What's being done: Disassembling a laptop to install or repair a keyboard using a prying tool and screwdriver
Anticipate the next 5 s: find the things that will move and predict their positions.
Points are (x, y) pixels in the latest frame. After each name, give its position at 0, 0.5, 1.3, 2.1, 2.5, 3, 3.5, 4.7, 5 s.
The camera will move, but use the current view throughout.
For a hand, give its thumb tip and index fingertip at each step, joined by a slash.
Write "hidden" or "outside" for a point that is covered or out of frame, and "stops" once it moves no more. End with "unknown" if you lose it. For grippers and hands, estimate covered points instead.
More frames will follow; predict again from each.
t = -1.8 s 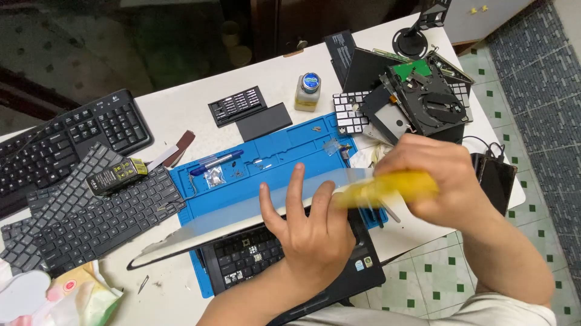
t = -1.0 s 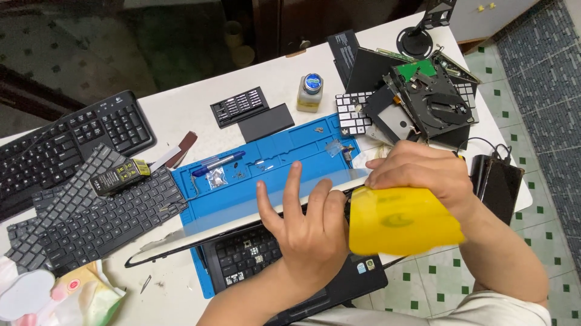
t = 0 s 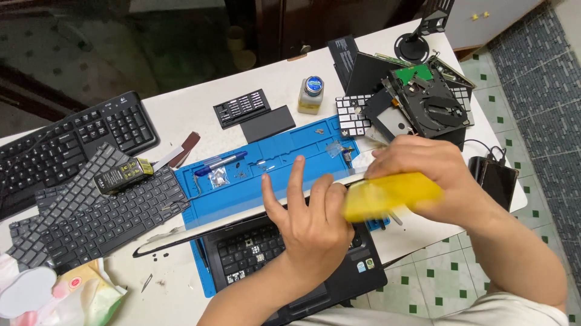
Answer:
yellow plastic card: (390, 196) (422, 162) (414, 213) stops
metal tweezers: (395, 218) (395, 218) (388, 195) (424, 176) (452, 180) (429, 156) (426, 154) (456, 149) (465, 150)
black laptop with silver lid: (263, 212) (268, 204) (293, 205) (264, 212) stops
left hand: (330, 189)/(339, 194) (340, 190)/(336, 196) (345, 194)/(340, 203) (336, 193)/(338, 205) (337, 191)/(339, 199) (338, 188)/(340, 198) stops
right hand: (381, 179)/(370, 179) (411, 199)/(432, 187) (383, 211)/(386, 207) (427, 187)/(427, 188) (411, 202)/(402, 195) (380, 189)/(382, 183) (375, 183)/(373, 184) (393, 179)/(392, 175) (395, 182)/(393, 179)

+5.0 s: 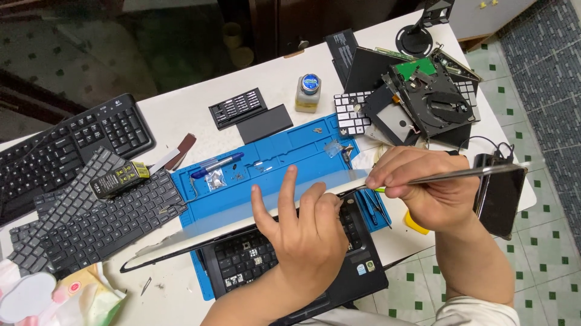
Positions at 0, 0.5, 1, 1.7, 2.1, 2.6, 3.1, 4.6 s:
metal tweezers: (449, 176) (415, 159) (411, 194) (497, 153) (498, 169) (490, 166) (490, 160) (456, 161)
black laptop with silver lid: (256, 220) (257, 223) (257, 219) (260, 215) (263, 220) (261, 223) (262, 222) (270, 218)
left hand: (331, 194)/(333, 207) (333, 197)/(334, 209) (334, 201)/(334, 209) (331, 191)/(333, 204) (333, 200)/(333, 213) (328, 201)/(332, 214) (336, 203)/(333, 215) (370, 181)/(378, 187)
right hand: (389, 191)/(387, 187) (376, 178)/(378, 181) (360, 193)/(358, 197) (429, 165)/(434, 160) (429, 180)/(428, 174) (429, 178)/(429, 174) (441, 168)/(444, 166) (444, 158)/(446, 159)

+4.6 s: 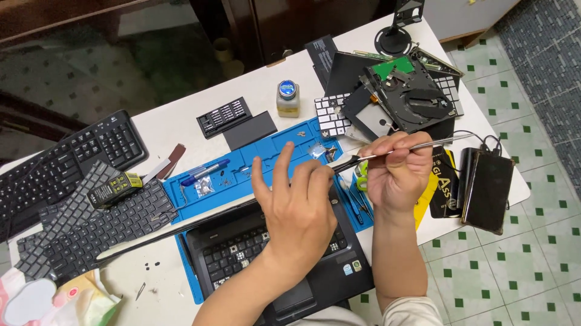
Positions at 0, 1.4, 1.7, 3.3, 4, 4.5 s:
metal tweezers: (409, 149) (446, 158) (450, 150) (388, 149) (138, 277) (151, 275)
black laptop with silver lid: (222, 210) (242, 211) (233, 211) (172, 222) (163, 221) (158, 225)
left hand: (319, 172)/(328, 177) (315, 188)/(341, 186) (318, 183)/(339, 179) (126, 236)/(105, 247) (116, 243)/(108, 246) (115, 248)/(110, 250)
right hand: (396, 146)/(399, 148) (400, 173)/(401, 171) (420, 161)/(417, 155) (377, 159)/(391, 146) (136, 243)/(134, 235) (152, 247)/(151, 234)

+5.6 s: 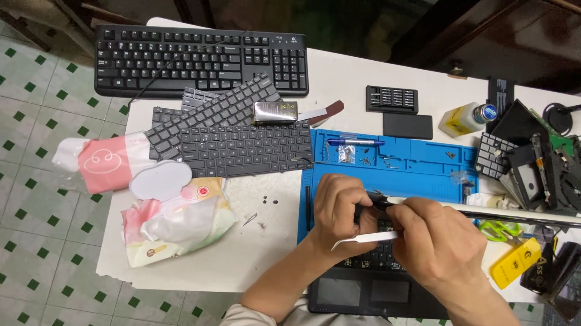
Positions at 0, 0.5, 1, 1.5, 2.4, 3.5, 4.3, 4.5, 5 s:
metal tweezers: (374, 237) (377, 239) (379, 241) (379, 238) (378, 233) outside outside outside outside
black laptop with silver lid: (481, 213) (481, 213) (444, 206) (445, 206) (478, 218) (487, 214) (519, 219) (533, 223) (570, 235)
left hand: (364, 198)/(364, 203) (368, 200)/(360, 202) (353, 200)/(339, 208) (353, 203)/(339, 209) (362, 205)/(350, 202) (370, 204)/(368, 209) (522, 242)/(536, 238) outside outside
right hand: (407, 211)/(395, 207) (410, 215)/(396, 205) (407, 214)/(399, 209) (403, 212)/(400, 205) (410, 207)/(395, 201) outside outside outside outside

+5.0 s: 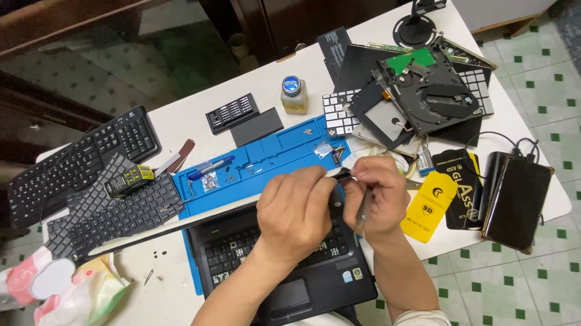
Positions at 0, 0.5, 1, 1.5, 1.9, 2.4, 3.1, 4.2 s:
metal tweezers: (365, 206) (385, 142) (412, 140) (411, 146) (409, 141) (405, 136) (406, 138) (400, 136)
black laptop with silver lid: (218, 214) (255, 191) (280, 174) (280, 180) (264, 189) (250, 195) stops
left hand: (323, 181)/(332, 180) (321, 169)/(332, 172) (320, 169)/(336, 173) (326, 169)/(340, 174) (322, 173)/(339, 180) (314, 176)/(333, 178) (317, 172)/(336, 176) (312, 169)/(334, 172)
right hand: (342, 169)/(359, 177) (390, 156)/(392, 149) (414, 140)/(386, 148) (404, 154)/(381, 157) (396, 152)/(377, 159) (371, 147)/(369, 160) (370, 149)/(366, 157) (368, 143)/(365, 151)

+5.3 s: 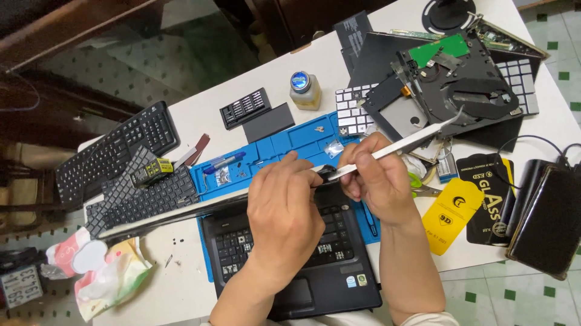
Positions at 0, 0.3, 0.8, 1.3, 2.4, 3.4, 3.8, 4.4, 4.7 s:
metal tweezers: (398, 147) (397, 148) (400, 155) (401, 152) (398, 156) (405, 163) stops
black laptop with silver lid: (218, 204) (217, 210) (220, 215) (237, 203) (228, 206) (227, 223) (236, 231) (242, 215) (251, 211)
left hand: (294, 181)/(314, 185) (292, 189)/(312, 193) (295, 206)/(314, 213) (311, 186)/(318, 194) (301, 190)/(318, 194) (320, 197)/(322, 208) (314, 209)/(325, 220) (322, 205)/(328, 212) (327, 204)/(331, 210)
right hand: (361, 155)/(358, 163) (358, 157)/(352, 169) (361, 165)/(361, 175) (355, 165)/(355, 175) (360, 165)/(358, 174) (373, 166)/(370, 173) stops

